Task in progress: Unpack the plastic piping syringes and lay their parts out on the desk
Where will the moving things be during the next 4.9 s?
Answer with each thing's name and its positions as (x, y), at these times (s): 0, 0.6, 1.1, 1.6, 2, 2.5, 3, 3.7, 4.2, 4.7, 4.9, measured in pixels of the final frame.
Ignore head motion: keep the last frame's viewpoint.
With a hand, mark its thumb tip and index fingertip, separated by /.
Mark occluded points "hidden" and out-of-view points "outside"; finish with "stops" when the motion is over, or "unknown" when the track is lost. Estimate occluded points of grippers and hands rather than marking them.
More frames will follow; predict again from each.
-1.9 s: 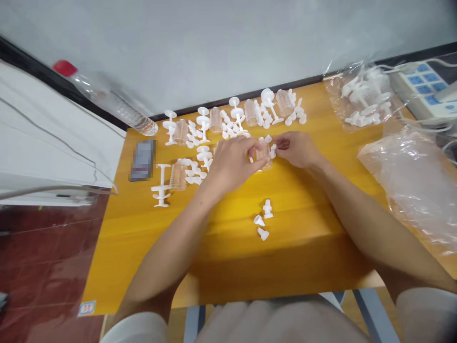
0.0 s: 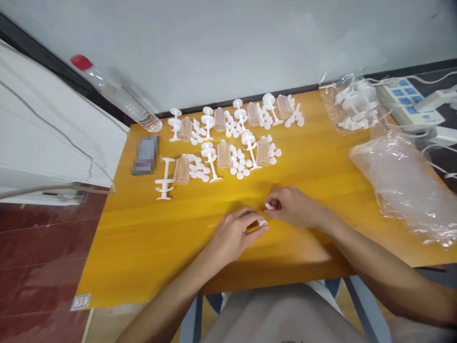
small white piping nozzle: (263, 224) (272, 185) (279, 157) (279, 157) (279, 157) hidden hidden hidden hidden hidden hidden
small white piping nozzle: (269, 206) (300, 159) (282, 142) (277, 145) (277, 145) hidden hidden hidden hidden hidden hidden
clear plastic bag: (351, 103) (351, 103) (351, 103) (351, 103) (342, 96) (332, 102) (271, 225) (252, 221) (261, 218) (267, 196) (267, 197)
white syringe plunger with cap: hidden hidden hidden hidden (341, 98) (320, 98) (262, 222) (256, 222) (256, 218) (258, 201) (259, 195)
clear syringe barrel: hidden hidden hidden hidden hidden (344, 91) (289, 212) (282, 215) (280, 211) (290, 207) (291, 206)
left hand: (267, 229)/(268, 226) (289, 160)/(286, 163) (279, 179)/(276, 169) (277, 211)/(277, 206) (282, 216)/(280, 213) (259, 186)/(262, 173) (252, 213)/(248, 211) (222, 251)/(225, 253) (249, 229)/(256, 221) (246, 218)/(260, 199) (249, 209)/(255, 192)
right hand: (268, 211)/(275, 215) (299, 162)/(299, 159) (282, 144)/(280, 144) (302, 118)/(315, 114) (341, 105)/(355, 99) (348, 101)/(349, 98) (286, 221)/(273, 192) (279, 216)/(269, 194) (281, 219)/(278, 192) (280, 213)/(288, 177) (280, 215)/(287, 179)

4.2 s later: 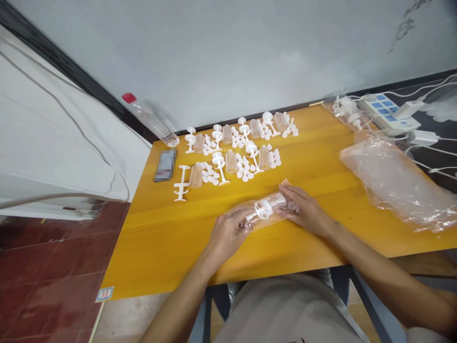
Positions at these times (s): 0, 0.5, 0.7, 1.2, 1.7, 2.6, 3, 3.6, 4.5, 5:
clear plastic bag: (264, 210) (268, 191) (267, 192) (267, 193) (295, 202) (299, 202) stops
white syringe plunger with cap: (260, 211) (258, 190) (259, 184) (223, 179) (229, 193) (236, 208) (232, 204) (230, 198) (235, 202) (239, 169)
clear syringe barrel: (280, 203) (284, 193) (285, 192) (262, 183) (261, 189) (259, 199) (256, 198) (251, 193) (258, 190) (318, 144)
long white piping nozzle: hidden hidden hidden (279, 187) (285, 189) (293, 192) (287, 193) (285, 192) (290, 139) (290, 139)
left hand: (254, 219)/(259, 212) (250, 191)/(259, 178) (252, 181)/(256, 172) (188, 164)/(182, 163) unknown
right hand: (282, 212)/(278, 188) (280, 205)/(285, 175) (280, 206)/(284, 176) (286, 201)/(288, 177) (306, 217)/(306, 183) (275, 181)/(272, 179) (276, 192)/(274, 187) (282, 193)/(273, 182) (283, 157)/(282, 168) (320, 139)/(320, 143)

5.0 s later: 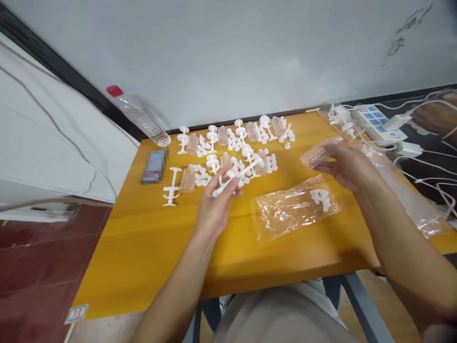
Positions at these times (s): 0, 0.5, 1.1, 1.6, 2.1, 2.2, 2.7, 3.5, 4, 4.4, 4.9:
clear plastic bag: (296, 208) (296, 208) (296, 208) (296, 208) (296, 208) (296, 208) (296, 208) (284, 208) stops
white syringe plunger with cap: (236, 177) (280, 153) (281, 157) (278, 160) stops
clear syringe barrel: (316, 154) (296, 158) (295, 157) (292, 155) stops
left hand: (240, 180)/(234, 169) (283, 152)/(277, 149) (285, 151)/(279, 151) (276, 155)/(277, 154) (277, 152)/(278, 149) (277, 152)/(277, 147) (262, 215)/(265, 216) (248, 212)/(240, 204) (255, 212)/(249, 210) (261, 214)/(257, 216) (258, 216)/(251, 213)
right hand: (318, 148)/(318, 152) (287, 153)/(304, 159) (287, 149)/(293, 151) (285, 146)/(289, 145) (285, 145)/(286, 148) (285, 144)/(287, 148) (324, 179)/(328, 176) (320, 194)/(321, 197) stops

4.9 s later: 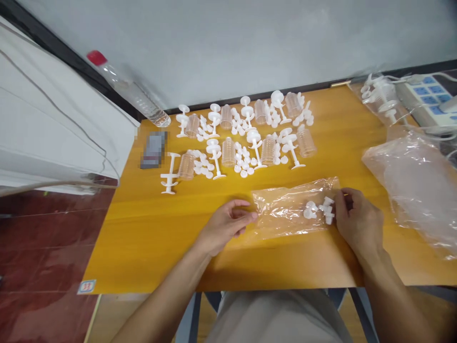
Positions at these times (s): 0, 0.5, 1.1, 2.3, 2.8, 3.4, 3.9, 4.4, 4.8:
clear plastic bag: (295, 208) (291, 208) (319, 199) hidden hidden (442, 200) stops
small white piping nozzle: hidden hidden hidden hidden hidden (250, 223) (265, 182) (294, 141) (317, 109)
small white piping nozzle: hidden hidden hidden hidden hidden (278, 217) (335, 161) (324, 141) (317, 143)
left hand: (261, 215)/(253, 209) (251, 226)/(251, 224) (268, 212)/(271, 202) (278, 226)/(278, 214) (279, 222)/(278, 215) (260, 235)/(261, 208) (268, 184)/(274, 178) (316, 139)/(318, 136) (320, 121)/(324, 118)
right hand: (337, 194)/(338, 193) (334, 193)/(338, 192) (378, 177)/(381, 182) unknown

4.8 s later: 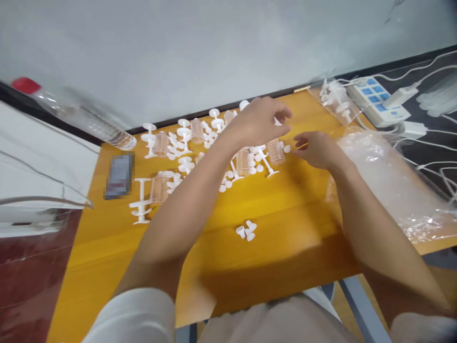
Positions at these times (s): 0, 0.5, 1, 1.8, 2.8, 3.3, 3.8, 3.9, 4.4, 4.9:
small white piping nozzle: (278, 122) (280, 149) (280, 149) hidden hidden hidden hidden hidden hidden hidden
small white piping nozzle: (241, 232) (245, 230) (238, 213) (287, 156) (287, 156) (287, 156) (287, 156) (287, 156) hidden hidden
small white piping nozzle: (251, 226) (256, 222) (270, 212) (293, 163) (287, 163) (287, 163) (287, 163) (287, 163) hidden hidden
small white piping nozzle: (250, 235) (250, 235) (250, 235) (250, 235) (297, 162) stops
clear plastic bag: (336, 100) (336, 100) (336, 100) (336, 100) (336, 100) (332, 97) (308, 79) (296, 70) (241, 227) (236, 231)
clear piping syringe with white plunger: (336, 96) (336, 96) (336, 96) (336, 96) (336, 96) (333, 94) (314, 80) (305, 74) (249, 221) (242, 227)
left hand: (282, 133)/(286, 129) (247, 234)/(252, 230) (239, 220)/(243, 210) (277, 181)/(280, 176) (278, 227)/(280, 199) (284, 236)/(285, 216) (266, 212)/(264, 187) (218, 174)/(216, 149) (195, 243)/(196, 236) (218, 245)/(218, 242)
right hand: (296, 153)/(293, 145) (259, 223)/(254, 226) (276, 211)/(269, 213) (294, 164)/(291, 159) (300, 163)/(300, 150) (321, 106)/(348, 95) unknown

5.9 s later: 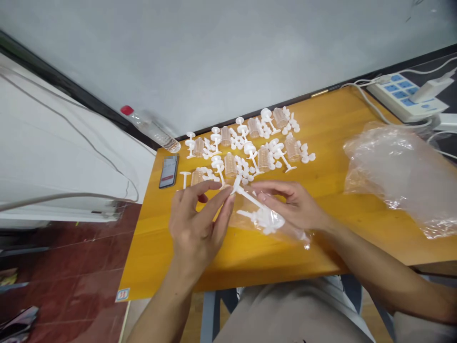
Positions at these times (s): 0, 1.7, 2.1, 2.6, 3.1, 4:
clear plastic bag: (271, 217) hidden (273, 195) stops
clear piping syringe with white plunger: (271, 217) (201, 206) (216, 213) (238, 236) (247, 230) (242, 204)
left hand: (224, 201)/(231, 191) (118, 202)/(128, 200) (192, 219)/(190, 215) (240, 232)/(251, 234) (251, 231)/(262, 227) (248, 228)/(245, 209)

